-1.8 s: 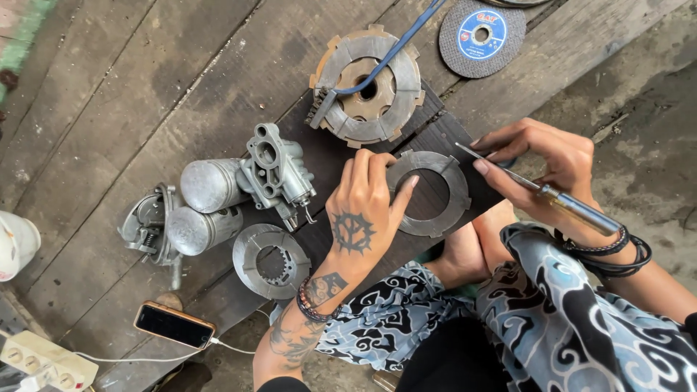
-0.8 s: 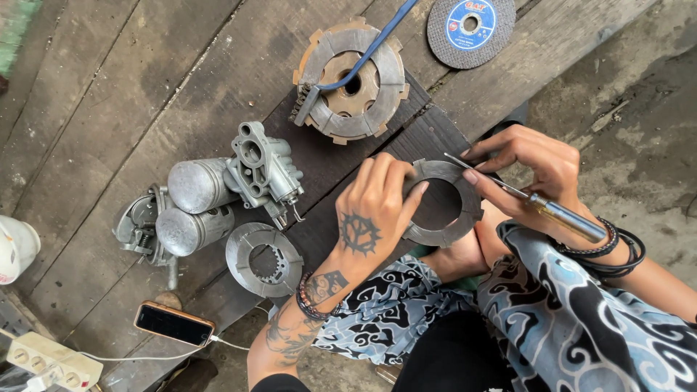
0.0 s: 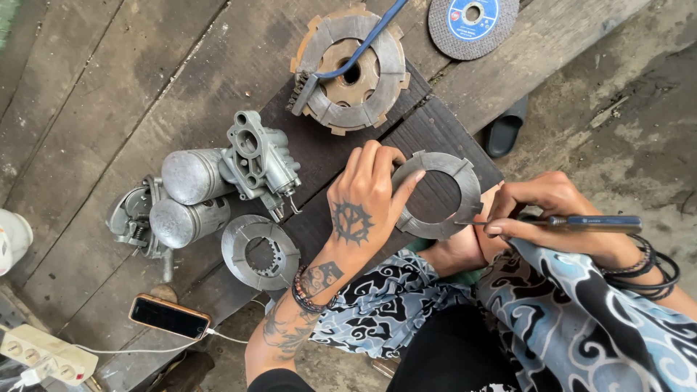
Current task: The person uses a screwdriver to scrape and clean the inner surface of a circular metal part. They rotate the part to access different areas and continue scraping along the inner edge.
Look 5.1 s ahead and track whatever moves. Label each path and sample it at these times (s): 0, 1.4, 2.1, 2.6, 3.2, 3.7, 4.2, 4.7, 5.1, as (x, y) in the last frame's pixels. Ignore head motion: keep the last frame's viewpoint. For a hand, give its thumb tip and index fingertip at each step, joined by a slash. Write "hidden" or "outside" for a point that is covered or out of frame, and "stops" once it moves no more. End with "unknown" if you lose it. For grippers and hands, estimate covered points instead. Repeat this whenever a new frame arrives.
blue-handled screwdriver: (548, 222) (538, 209) (502, 219) (505, 214) (513, 193) (513, 189) (524, 173) (536, 170) (515, 202)
left hand: (418, 170)/(399, 166) (424, 182)/(411, 153) (417, 181)/(406, 167) (417, 179)/(405, 168) (417, 182)/(404, 169) (414, 178)/(402, 164) (414, 178)/(401, 167) (415, 180)/(405, 166) (416, 177)/(407, 164)
right hand: (492, 232)/(510, 232) (481, 198)/(476, 186) (454, 199)/(449, 193) (452, 189)/(448, 183) (445, 179)/(446, 177) (442, 174)/(446, 173) (445, 177)/(450, 179) (454, 175)/(452, 165) (442, 179)/(443, 172)

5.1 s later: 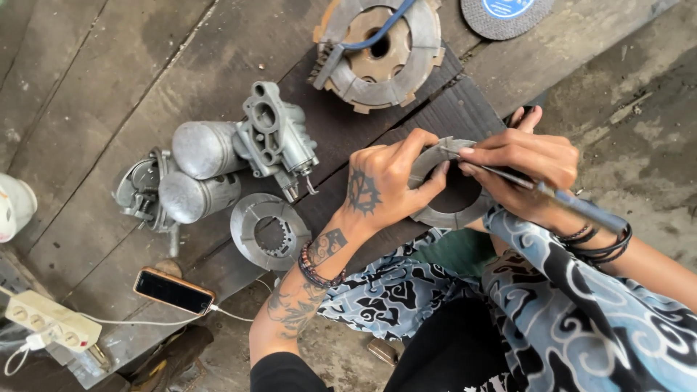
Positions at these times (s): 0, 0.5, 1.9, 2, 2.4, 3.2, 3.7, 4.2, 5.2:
right hand: (466, 164)/(469, 156) (472, 158)/(475, 153) (473, 176)/(461, 159) (472, 174)/(464, 158) (467, 161)/(485, 163) (459, 165)/(488, 171) stops

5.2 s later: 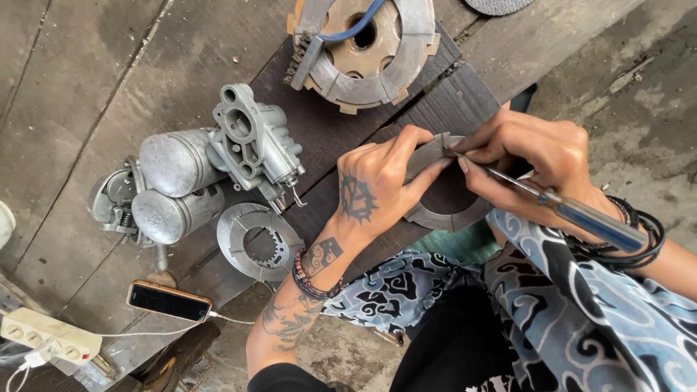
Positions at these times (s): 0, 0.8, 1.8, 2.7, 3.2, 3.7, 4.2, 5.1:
blue-handled screwdriver: (548, 197) (549, 199) (548, 199) (547, 191) (552, 194) (553, 197) (557, 196) (532, 212)

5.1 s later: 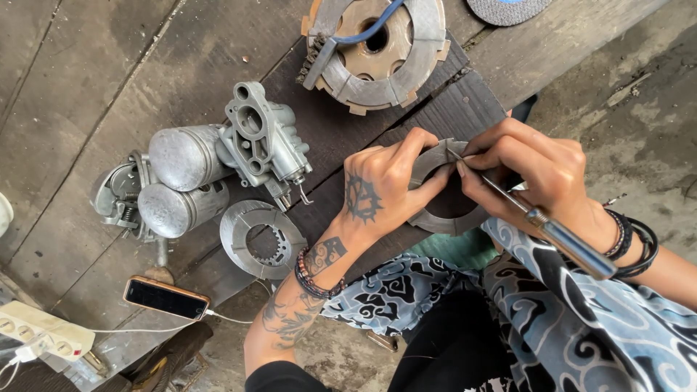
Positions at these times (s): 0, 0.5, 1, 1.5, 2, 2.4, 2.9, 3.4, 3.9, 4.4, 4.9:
blue-handled screwdriver: (534, 217) (527, 227) (538, 217) (549, 202) (547, 202) (548, 194) (552, 195) (557, 193) (556, 196) stops

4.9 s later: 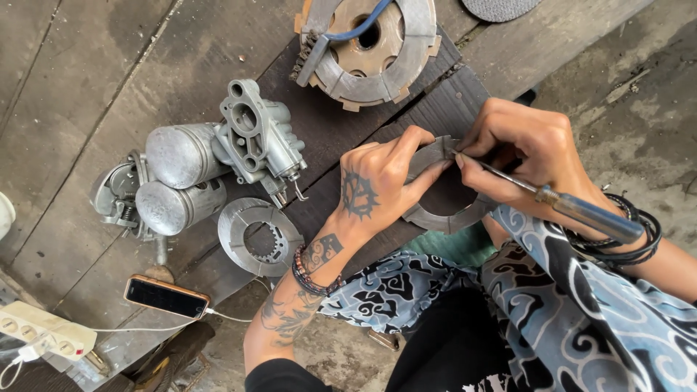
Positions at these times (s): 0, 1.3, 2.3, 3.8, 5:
blue-handled screwdriver: (546, 195) (546, 194) (545, 185) (550, 194) (569, 178)
left hand: (439, 160)/(425, 143) (439, 161)/(424, 144) (438, 161)/(423, 145) (431, 164)/(423, 147) (422, 146)/(422, 147)

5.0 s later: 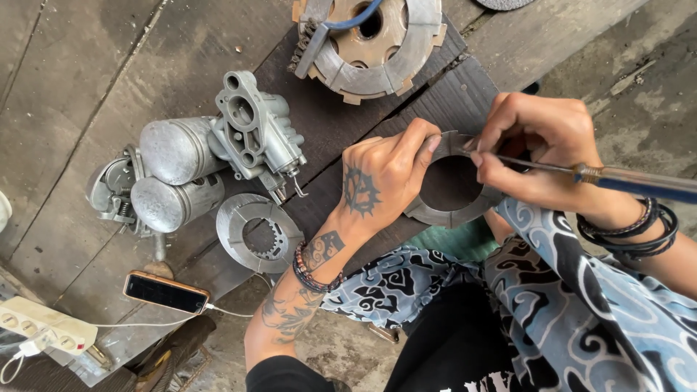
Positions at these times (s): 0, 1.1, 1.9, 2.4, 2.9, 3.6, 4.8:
gray metal clutch plate ring: (451, 180) (481, 123) (487, 99) (491, 108) (487, 113) (482, 129) (457, 139)
blue-handled screwdriver: (584, 173) (669, 110) (620, 162) (627, 166) (627, 167) (623, 174) (630, 173)
left hand: (428, 137)/(428, 139) (425, 138)/(423, 120) (428, 152)/(419, 115) (435, 143)/(421, 131) (422, 137)/(415, 144) (430, 141)/(408, 157) (411, 136)/(414, 151)
right hand: (476, 157)/(486, 154) (597, 65)/(610, 54) (558, 107)/(546, 98) (559, 105)/(551, 106) (553, 106)/(549, 107) (546, 110)/(542, 117) (547, 123)/(564, 88)

